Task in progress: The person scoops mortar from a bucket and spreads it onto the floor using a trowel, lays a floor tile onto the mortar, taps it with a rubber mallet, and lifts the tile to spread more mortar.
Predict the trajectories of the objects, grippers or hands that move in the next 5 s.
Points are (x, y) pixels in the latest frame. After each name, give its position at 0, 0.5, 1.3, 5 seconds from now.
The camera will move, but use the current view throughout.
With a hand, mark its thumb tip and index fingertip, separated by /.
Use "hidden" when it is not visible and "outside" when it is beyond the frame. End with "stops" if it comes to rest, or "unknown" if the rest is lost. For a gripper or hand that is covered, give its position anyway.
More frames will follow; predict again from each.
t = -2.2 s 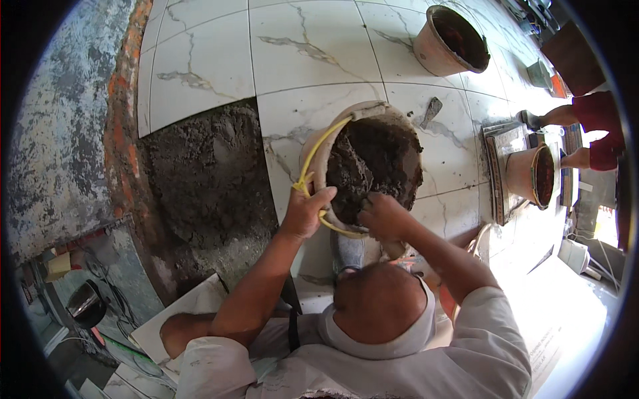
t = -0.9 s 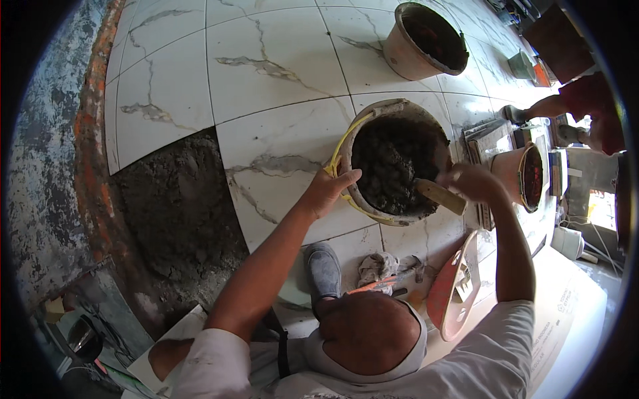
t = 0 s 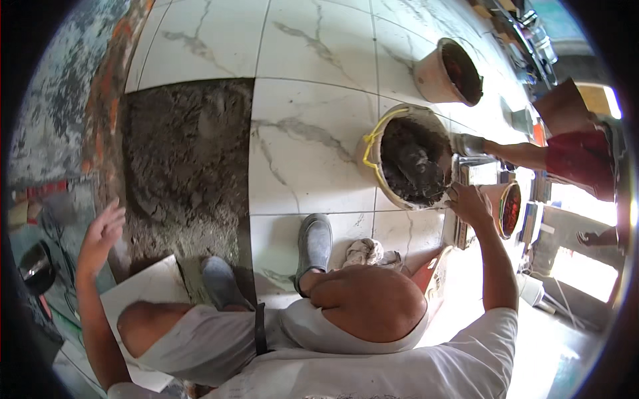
mortar bucket with yellow handle: (409, 157) (409, 157) (411, 156) (309, 177)
wooden-handled steel trowel: (435, 184) (431, 175) (406, 183) (240, 144)
left hand: (116, 227)/(114, 199) (259, 186)/(262, 154) (380, 137)/(374, 127) unknown
right hand: (453, 202)/(453, 191) (448, 185)/(446, 182) (420, 205)/(423, 200) (247, 166)/(245, 146)

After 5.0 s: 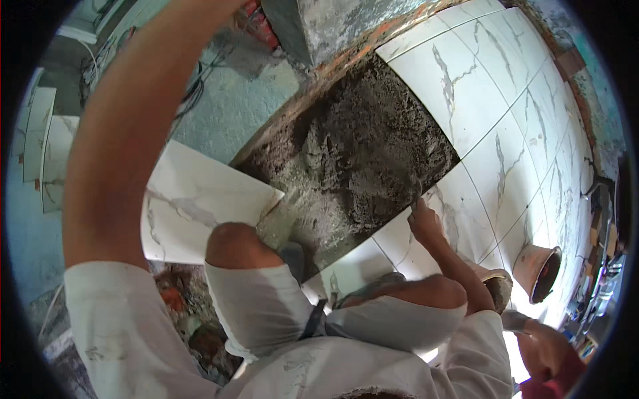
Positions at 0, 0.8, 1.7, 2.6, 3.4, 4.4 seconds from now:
wooden-handled steel trowel: (416, 192) (348, 190) (325, 156) (401, 94) (397, 173) (451, 183)
right hand: (411, 212)/(420, 199) (332, 195)/(332, 196) (338, 178)/(341, 176) (413, 119)/(414, 112) (408, 194)/(415, 193) (452, 199)/(457, 202)

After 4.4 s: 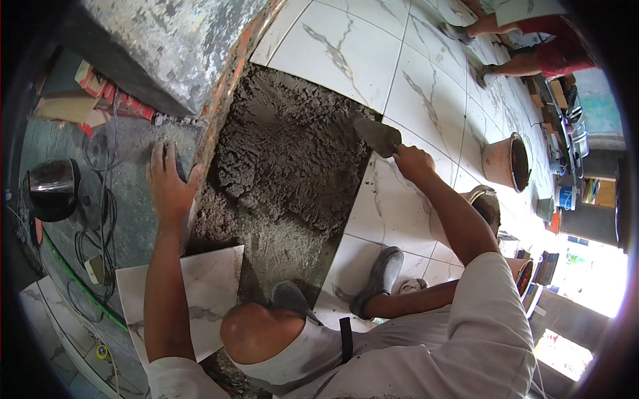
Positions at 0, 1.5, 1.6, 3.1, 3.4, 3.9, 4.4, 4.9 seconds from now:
wooden-handled steel trowel: (385, 142) (289, 210) (292, 211) (311, 189) (302, 219) (270, 179) (271, 141) (279, 111)
right hand: (395, 155)/(402, 155) (323, 215)/(321, 206) (325, 217)/(323, 208) (336, 196)/(338, 195) (341, 209)/(345, 208) (300, 187)/(302, 185) (297, 154)/(302, 148) (296, 129)/(300, 127)

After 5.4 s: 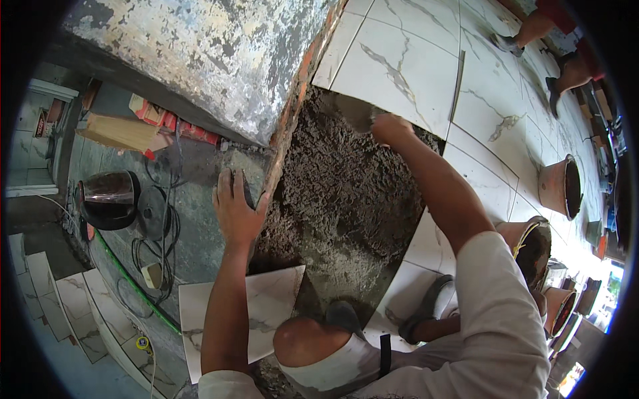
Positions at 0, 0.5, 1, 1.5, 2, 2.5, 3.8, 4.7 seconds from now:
wooden-handled steel trowel: (361, 117) (332, 143) (413, 165) (423, 169) (413, 177) (437, 172) (451, 167) (455, 154)
right hand: (384, 137)/(380, 131) (321, 164)/(331, 162) (404, 182)/(405, 184) (421, 195)/(427, 185) (417, 204)/(420, 198) (430, 191)/(429, 195) (456, 174)/(454, 187) (461, 179)/(466, 183)

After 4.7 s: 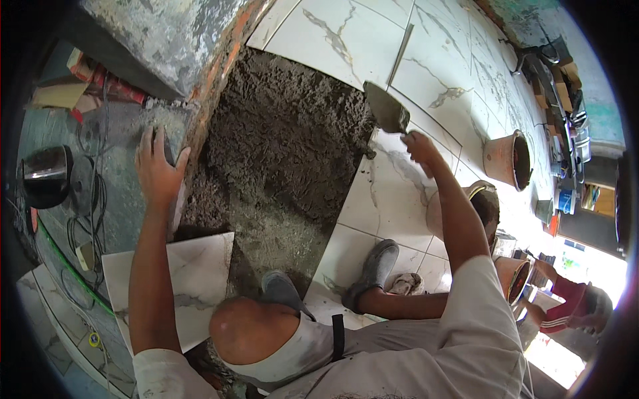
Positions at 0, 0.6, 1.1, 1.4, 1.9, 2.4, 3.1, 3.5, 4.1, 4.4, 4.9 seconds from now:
wooden-handled steel trowel: (392, 115) (361, 206) (342, 212) (361, 169) (342, 217) (348, 189) (342, 209) (315, 175) (330, 101) (310, 105) (321, 109)
right hand: (398, 140)/(404, 144) (382, 212)/(388, 222) (363, 225)/(370, 219) (380, 182)/(390, 182) (368, 219)/(370, 220) (368, 201)/(375, 209) (366, 219)/(373, 213) (344, 183)/(351, 175) (348, 118)/(357, 113) (331, 120)/(342, 117) (340, 121)/(349, 125)

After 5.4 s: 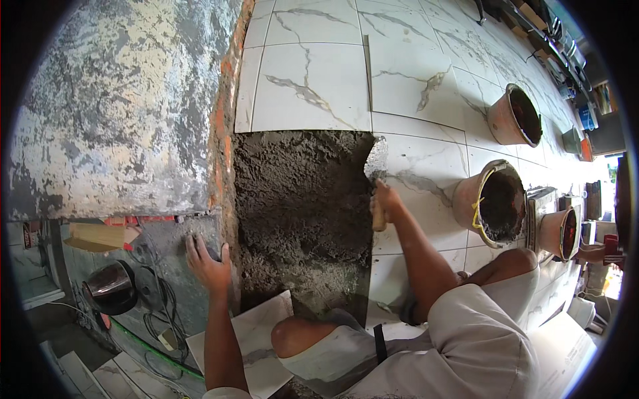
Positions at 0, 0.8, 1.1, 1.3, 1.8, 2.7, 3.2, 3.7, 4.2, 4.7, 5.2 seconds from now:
wooden-handled steel trowel: (377, 172) (264, 166) (273, 147) (317, 174) (334, 212) (240, 209) (349, 132) (422, 119) (437, 138) (407, 121) (470, 128)
green-handled broom: (140, 342) (140, 342) (140, 342) (140, 342) (140, 342) (140, 342) (144, 344) (148, 345) (161, 336) hidden hidden
left hand: (223, 246)/(196, 234) (226, 248)/(200, 237) (226, 252)/(200, 242) (222, 243)/(196, 234) (223, 244)/(199, 236) (221, 245)/(198, 236) (213, 255)/(206, 257) (205, 363)/(207, 364) (159, 367)/(163, 368) unknown
right hand: (374, 179)/(371, 191) (263, 176)/(265, 188) (283, 190)/(294, 187) (323, 213)/(330, 203) (323, 220)/(322, 222) (242, 234)/(245, 231) (387, 173)/(383, 167) (449, 178)/(447, 169) (435, 185)/(436, 172) (412, 173)/(408, 164) (488, 194)/(481, 190)

